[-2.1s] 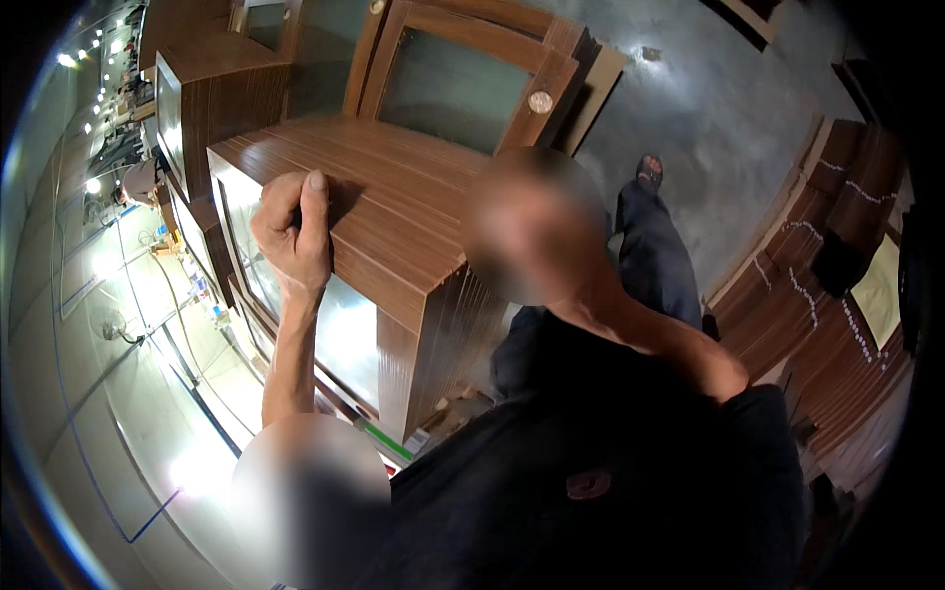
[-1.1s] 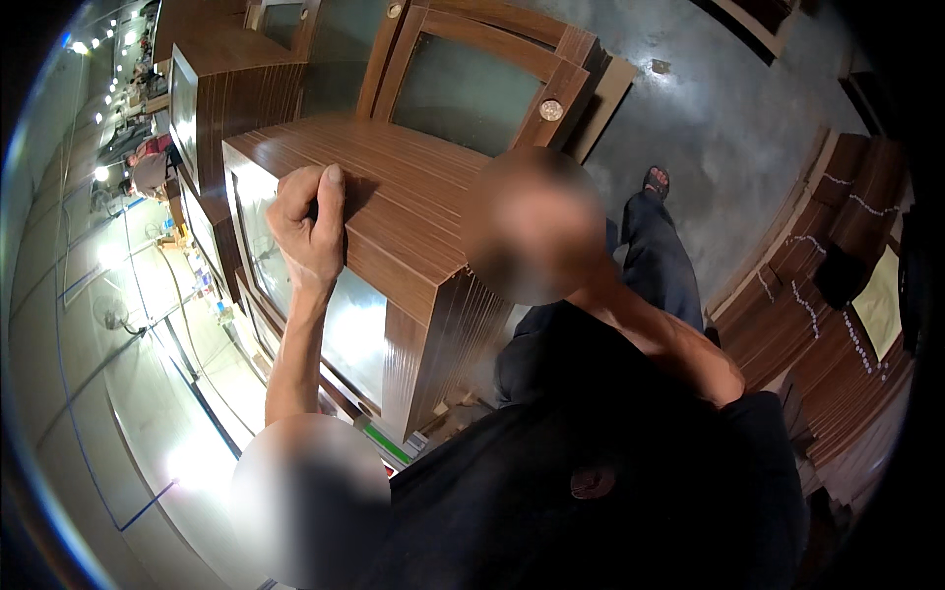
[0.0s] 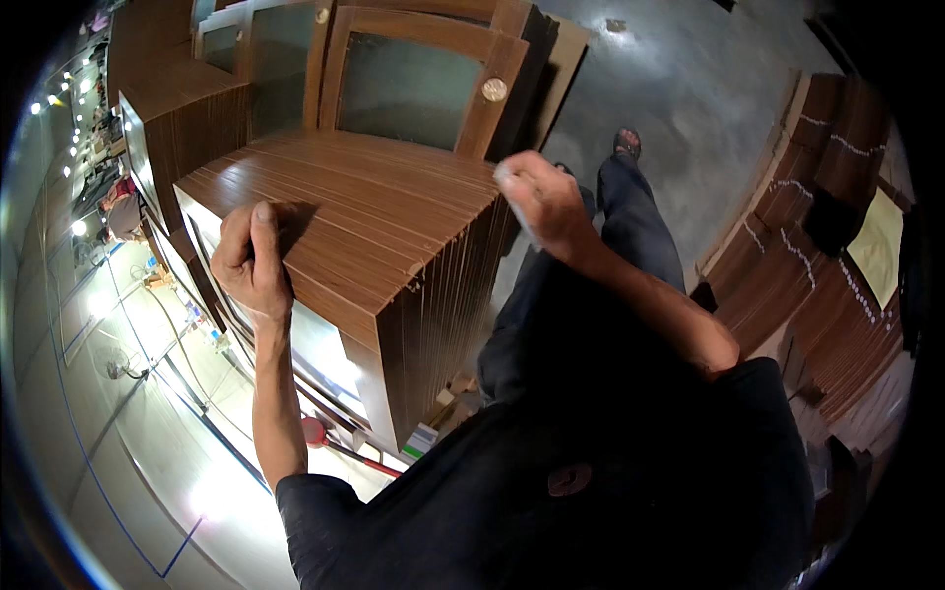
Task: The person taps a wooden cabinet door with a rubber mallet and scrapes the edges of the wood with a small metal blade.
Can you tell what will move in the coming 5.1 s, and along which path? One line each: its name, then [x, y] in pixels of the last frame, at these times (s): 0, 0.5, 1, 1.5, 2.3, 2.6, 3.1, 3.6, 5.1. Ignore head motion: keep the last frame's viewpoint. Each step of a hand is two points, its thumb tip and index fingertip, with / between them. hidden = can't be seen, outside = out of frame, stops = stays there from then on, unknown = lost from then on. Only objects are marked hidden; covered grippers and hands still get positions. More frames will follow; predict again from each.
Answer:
small flat metal blade: [517, 209] [557, 197] [537, 178] [522, 168] [514, 169] [510, 167] [509, 174] [528, 162] hidden
right hand: [506, 182]/[507, 176] [556, 162]/[555, 161] [532, 175]/[527, 157] [529, 175]/[523, 157] [520, 178]/[520, 160] [520, 179]/[518, 160] [513, 188]/[513, 170] [537, 169]/[533, 154] [433, 339]/[423, 321]

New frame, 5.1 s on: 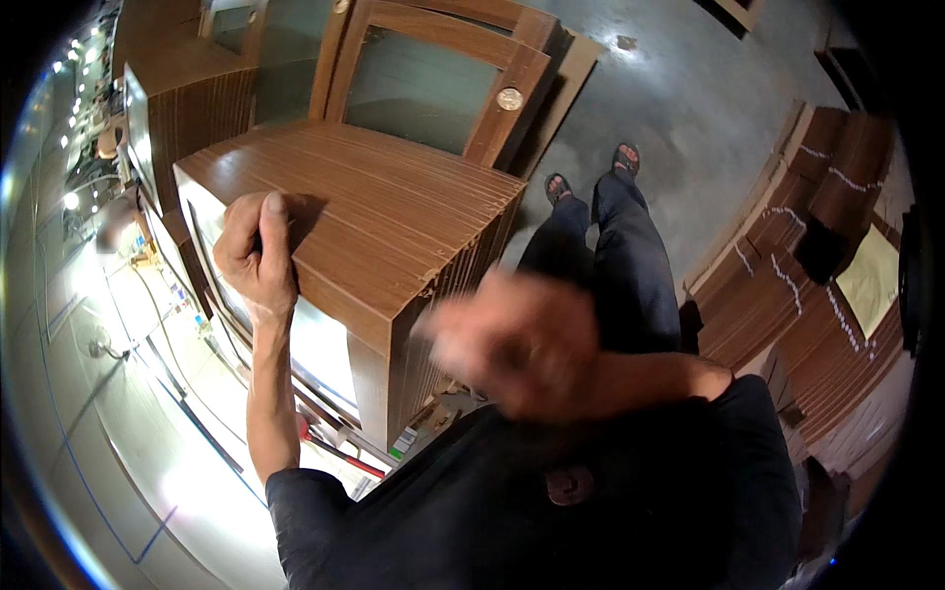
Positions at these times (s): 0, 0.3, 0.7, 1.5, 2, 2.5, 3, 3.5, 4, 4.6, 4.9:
small flat metal blade: hidden [466, 287] [424, 315] [417, 307] [442, 278] [484, 239] [535, 189] [530, 190] [529, 188] [513, 200] [513, 203]
left hand: [275, 201]/[287, 205] [284, 192]/[293, 206] [287, 188]/[295, 197] [287, 184]/[300, 188] [282, 188]/[294, 190] [278, 186]/[294, 184] [268, 185]/[288, 183] stops
right hand: [447, 345]/[439, 327] [469, 271]/[471, 249] [427, 297]/[432, 273] [419, 286]/[433, 273] [442, 247]/[447, 224] [489, 215]/[490, 199] [538, 188]/[543, 169] [534, 188]/[538, 167] [533, 185]/[536, 164] [517, 202]/[520, 181] [515, 197]/[518, 176]

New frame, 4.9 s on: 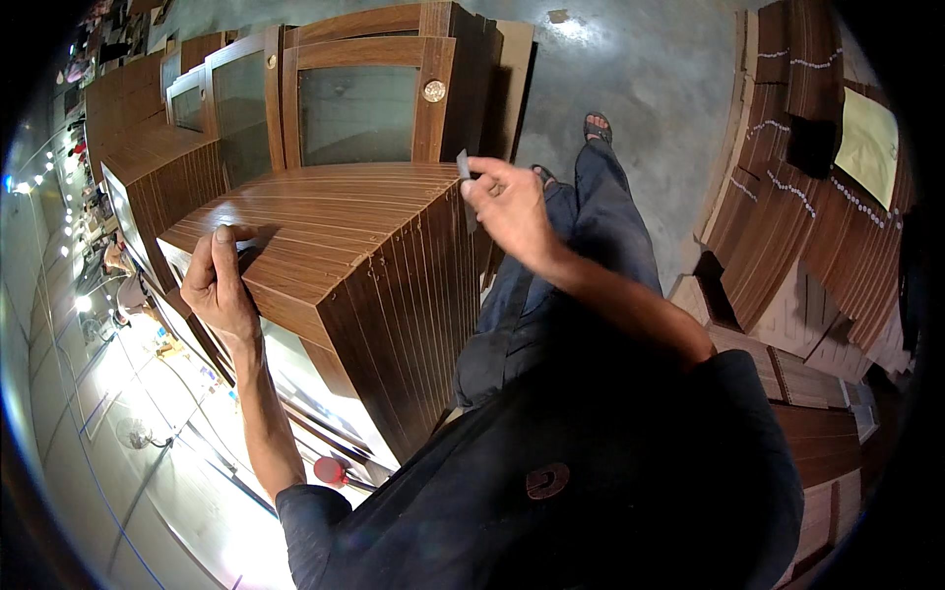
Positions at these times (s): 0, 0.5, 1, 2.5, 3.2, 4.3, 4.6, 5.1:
small flat metal blade: [467, 190] [443, 215] [405, 254] [370, 292] [379, 269] [424, 236] [471, 184] [495, 176]
right hand: [466, 183]/[465, 163] [444, 215]/[437, 186] [409, 250]/[406, 221] [364, 273]/[371, 258] [373, 251]/[378, 239] [422, 216]/[421, 203] [469, 167]/[471, 168] [496, 168]/[500, 165]

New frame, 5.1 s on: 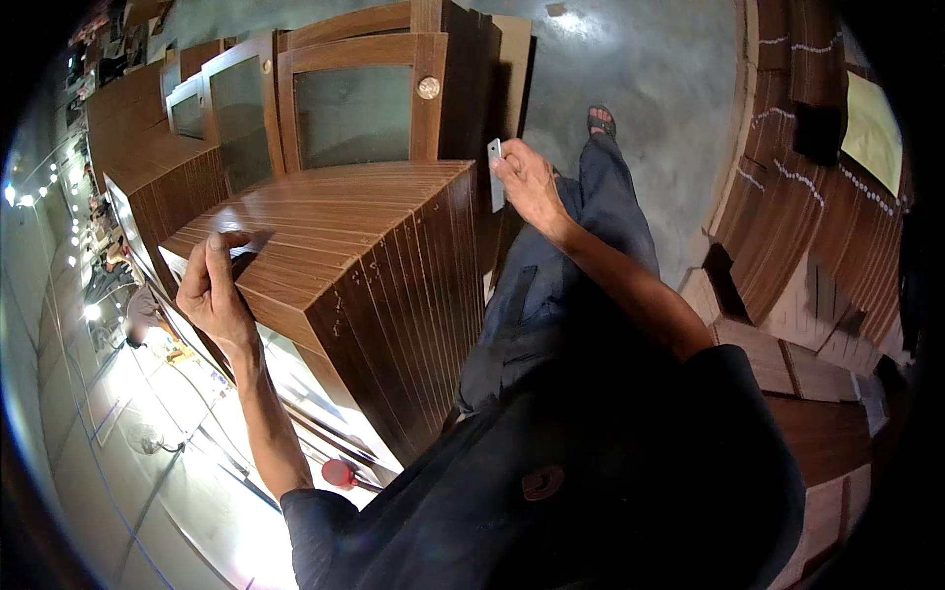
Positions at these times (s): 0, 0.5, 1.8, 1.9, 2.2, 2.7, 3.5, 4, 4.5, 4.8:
small flat metal blade: [496, 174] [489, 176] hidden hidden hidden hidden [445, 181] [451, 171] [336, 264] [372, 279]
left hand: [213, 235]/[237, 231] [215, 238]/[237, 234] [216, 237]/[237, 231] [218, 235]/[238, 229] [223, 237]/[240, 235] [224, 250]/[239, 245] [224, 248]/[239, 243] [227, 242]/[239, 241] [233, 236]/[244, 243] [236, 235]/[244, 243]
right hand: [497, 166]/[500, 163] [488, 165]/[489, 153] [453, 193]/[454, 179] [443, 203]/[444, 188] [410, 291]/[394, 260] [489, 157]/[484, 149] [463, 175]/[461, 169] [458, 169]/[453, 160] [312, 261]/[325, 249] [357, 260]/[361, 250]

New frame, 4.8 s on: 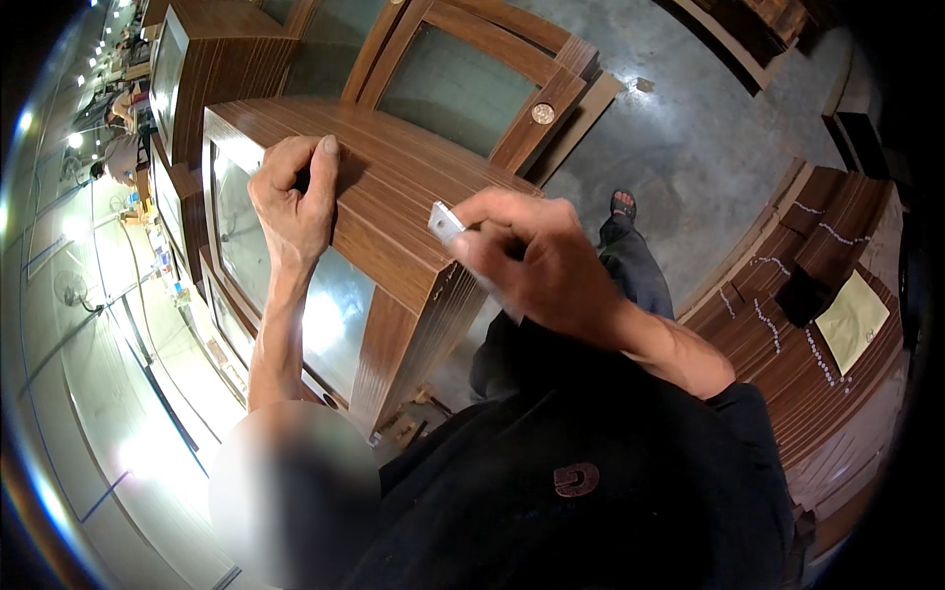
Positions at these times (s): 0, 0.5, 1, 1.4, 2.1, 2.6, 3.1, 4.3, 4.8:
small flat metal blade: [471, 258] [461, 268] [467, 257] [489, 231] [603, 142] [511, 158] [304, 57] [331, 81] hidden
left hand: [333, 143]/[331, 154] [333, 142]/[333, 154] [333, 140]/[333, 149] [334, 142]/[339, 151] [383, 163]/[368, 134] [479, 217]/[496, 197] [298, 90]/[306, 104] [324, 109]/[334, 127] [313, 114]/[327, 142]
right hand: [468, 237]/[469, 229] [464, 252]/[475, 233] [474, 236]/[485, 221] [494, 213]/[504, 202] [602, 135]/[604, 114] [555, 167]/[552, 133] [437, 289]/[403, 184] [472, 274]/[420, 176] [446, 285]/[376, 211]

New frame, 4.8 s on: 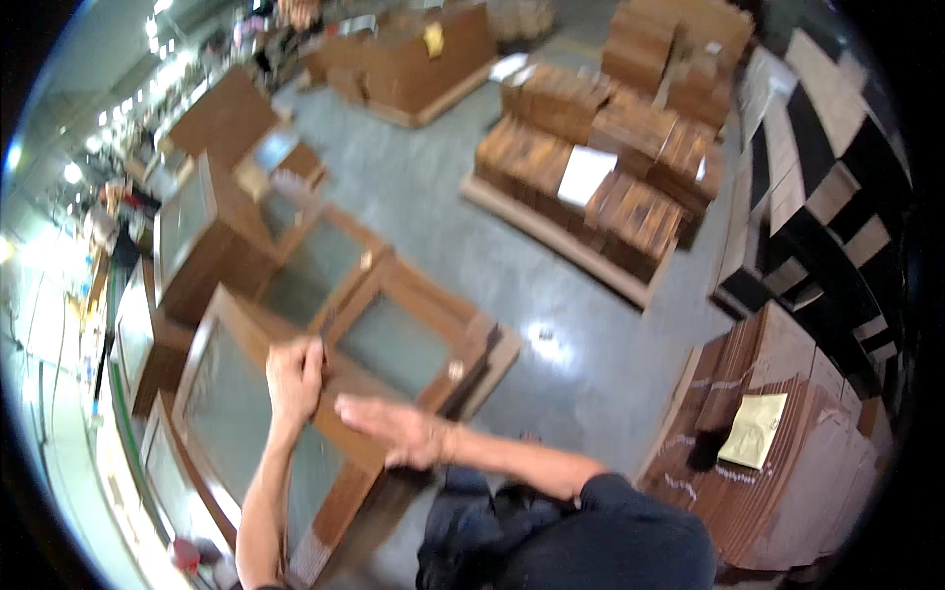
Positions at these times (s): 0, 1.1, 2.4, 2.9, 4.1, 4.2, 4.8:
small flat metal blade: hidden [313, 320] [314, 319] [312, 318] [374, 331] [408, 362] [404, 443]
right hand: [392, 463]/[350, 413] [450, 423]/[443, 429] [413, 464]/[397, 414] [397, 451]/[382, 423] [382, 320]/[379, 325] [410, 348]/[407, 355] [408, 433]/[403, 437]

